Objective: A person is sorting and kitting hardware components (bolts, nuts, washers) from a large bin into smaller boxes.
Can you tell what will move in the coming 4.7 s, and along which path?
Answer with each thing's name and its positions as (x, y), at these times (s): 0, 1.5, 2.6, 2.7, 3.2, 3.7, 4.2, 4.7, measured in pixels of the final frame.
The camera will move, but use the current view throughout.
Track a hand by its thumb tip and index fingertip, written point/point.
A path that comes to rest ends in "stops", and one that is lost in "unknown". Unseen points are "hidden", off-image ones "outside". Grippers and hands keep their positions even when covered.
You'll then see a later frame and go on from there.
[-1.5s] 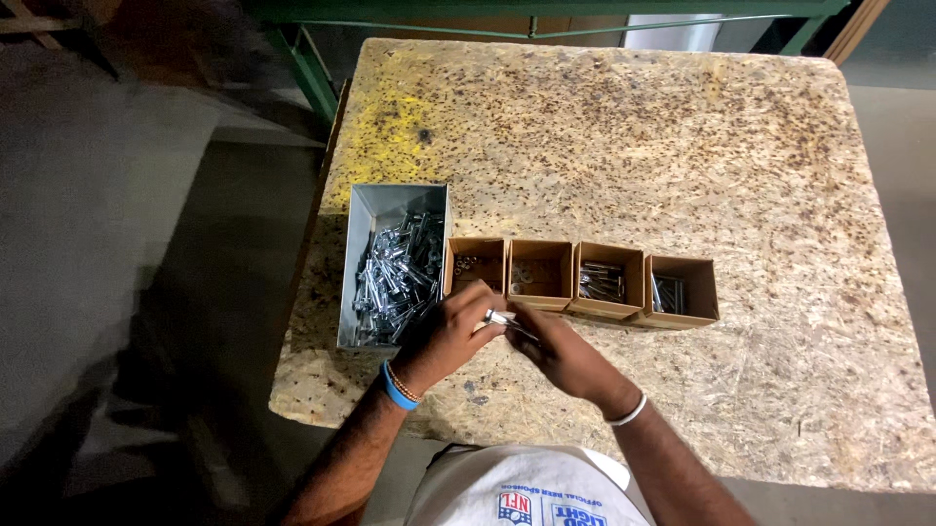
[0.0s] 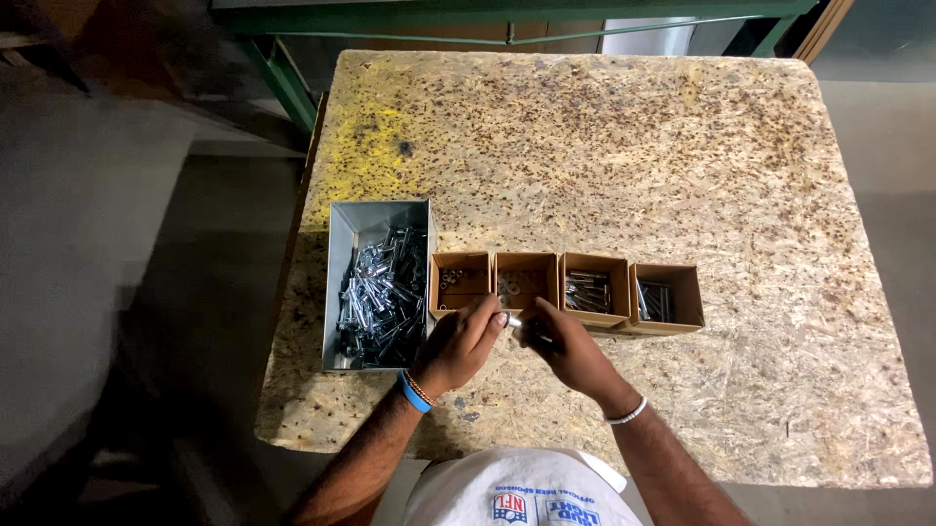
silver anchor bolt: (521, 324) (545, 290) hidden hidden hidden hidden hidden hidden
left hand: (503, 314)/(499, 323) (479, 297)/(471, 284) (397, 302)/(397, 295) (392, 305)/(389, 288) (389, 308)/(390, 304) (494, 348)/(488, 350) (513, 335)/(513, 326) (503, 311)/(499, 330)
right hand: (519, 339)/(518, 327) (532, 301)/(538, 292) (615, 306)/(624, 279) (598, 312)/(601, 285) (557, 334)/(554, 314) (520, 330)/(503, 325) (524, 324)/(528, 345) (518, 327)/(528, 347)

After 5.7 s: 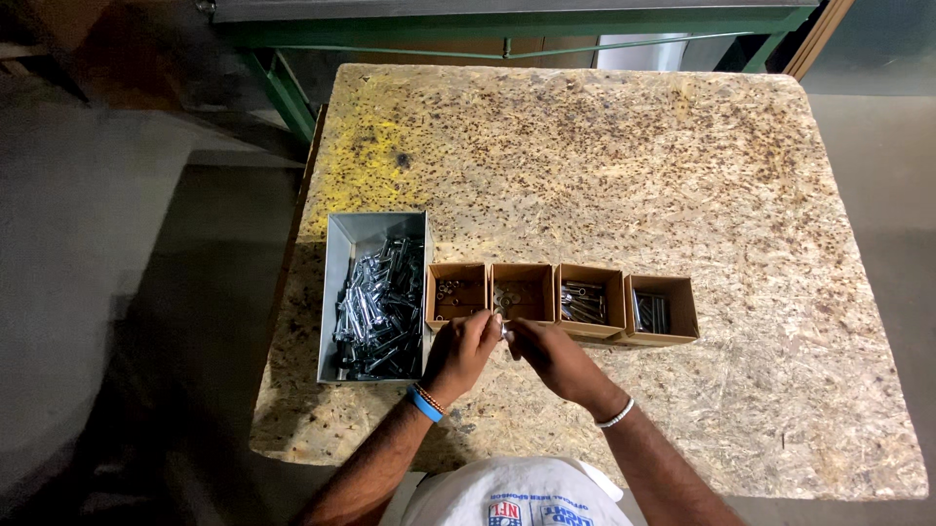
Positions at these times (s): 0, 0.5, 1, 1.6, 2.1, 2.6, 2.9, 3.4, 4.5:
silver anchor bolt: (510, 335) (549, 301) (541, 350) (652, 300) hidden hidden hidden hidden hidden
silver anchor bolt: hidden hidden hidden hidden hidden hidden (396, 323) (503, 323) (512, 315)
left hand: (497, 317)/(488, 341) (458, 299)/(453, 298) (540, 347)/(538, 331) (502, 309)/(507, 310) (401, 326)/(389, 316) (394, 322)/(393, 314) (404, 321)/(399, 315) (503, 372)/(496, 361) (490, 312)/(495, 316)
right hand: (507, 340)/(506, 338) (542, 323)/(545, 292) (540, 362)/(535, 330) (662, 312)/(666, 296) (578, 323)/(573, 299) (540, 342)/(531, 320) (522, 350)/(516, 329) (509, 331)/(498, 336) (509, 315)/(505, 308)

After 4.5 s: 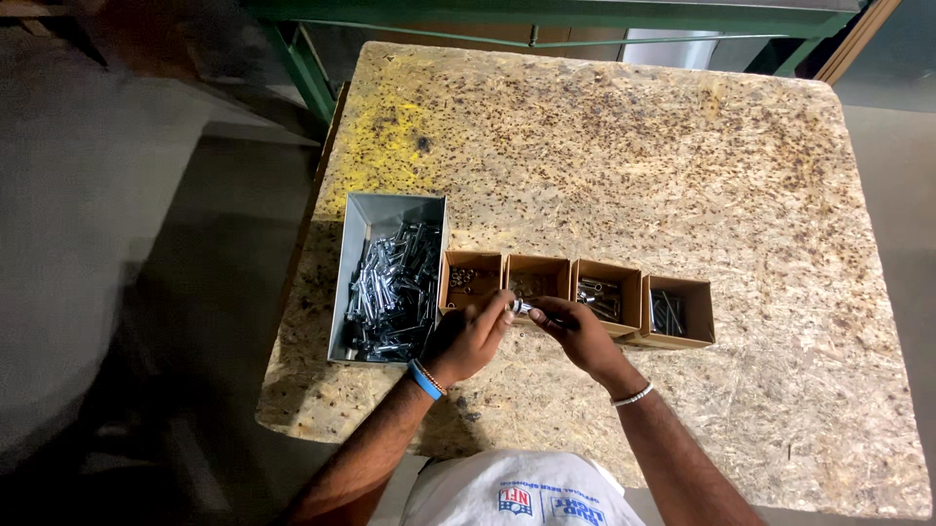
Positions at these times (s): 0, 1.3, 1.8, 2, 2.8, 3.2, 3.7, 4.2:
silver anchor bolt: (529, 310) (569, 287) (589, 313) (600, 307) (667, 311) (671, 307) hidden hidden
left hand: (508, 306)/(512, 310) (468, 289)/(464, 280) (491, 457)/(473, 450) (489, 456)/(474, 453) (494, 430)/(485, 432) (495, 288)/(493, 287) (413, 283)/(416, 267) (413, 281)/(427, 263)
right hand: (526, 310)/(521, 302) (551, 296)/(559, 276) (575, 314)/(575, 314) (594, 311)/(591, 302) (651, 324)/(663, 318) (685, 304)/(698, 278) (614, 323)/(633, 279) (565, 324)/(569, 292)

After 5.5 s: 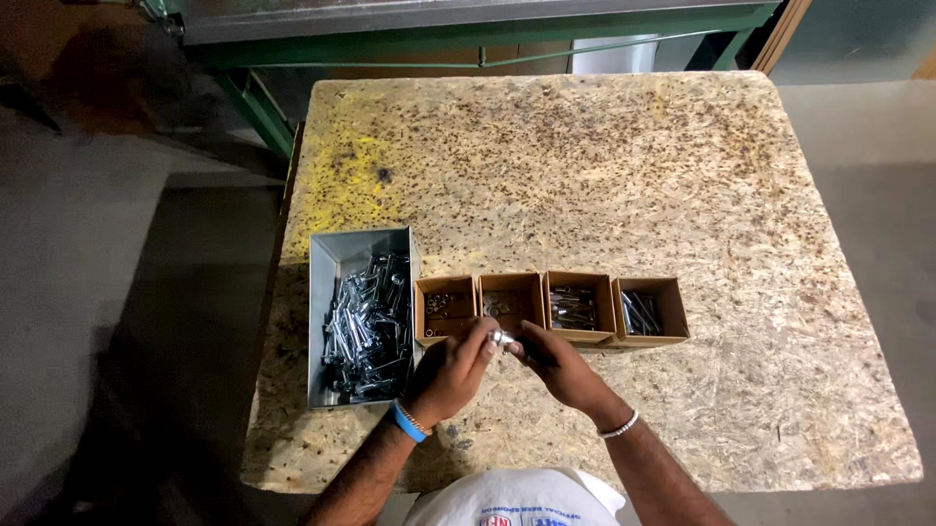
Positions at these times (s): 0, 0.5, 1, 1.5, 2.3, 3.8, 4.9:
silver anchor bolt: (506, 340) (506, 333) (500, 321) (511, 319) (557, 334) hidden hidden
silver anchor bolt: hidden hidden hidden hidden hidden (394, 330) (522, 361)
left hand: (492, 337)/(497, 335) (497, 318)/(488, 337) (488, 292)/(477, 328) (480, 295)/(477, 323) (539, 328)/(533, 324) (398, 333)/(390, 334) (506, 358)/(508, 359)
right hand: (509, 346)/(512, 326) (504, 345)/(504, 331) (502, 331)/(504, 303) (506, 328)/(516, 309) (576, 357)/(578, 320) (542, 359)/(537, 331) (521, 360)/(519, 368)

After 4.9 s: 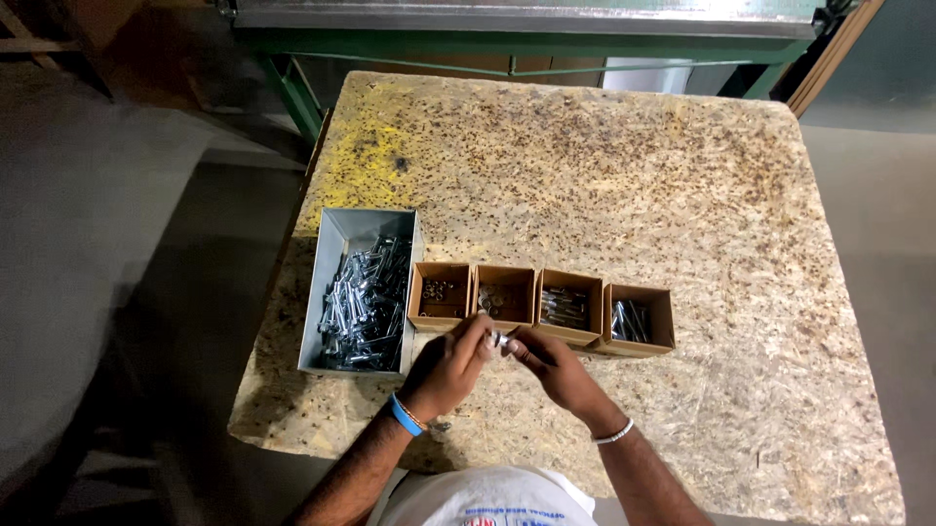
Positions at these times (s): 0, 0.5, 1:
silver anchor bolt: (503, 343) (495, 319) (497, 304)
left hand: (487, 337)/(489, 340) (489, 304)/(474, 333) (488, 287)/(474, 316)
right hand: (503, 343)/(500, 352) (493, 335)/(485, 331) (494, 320)/(500, 291)

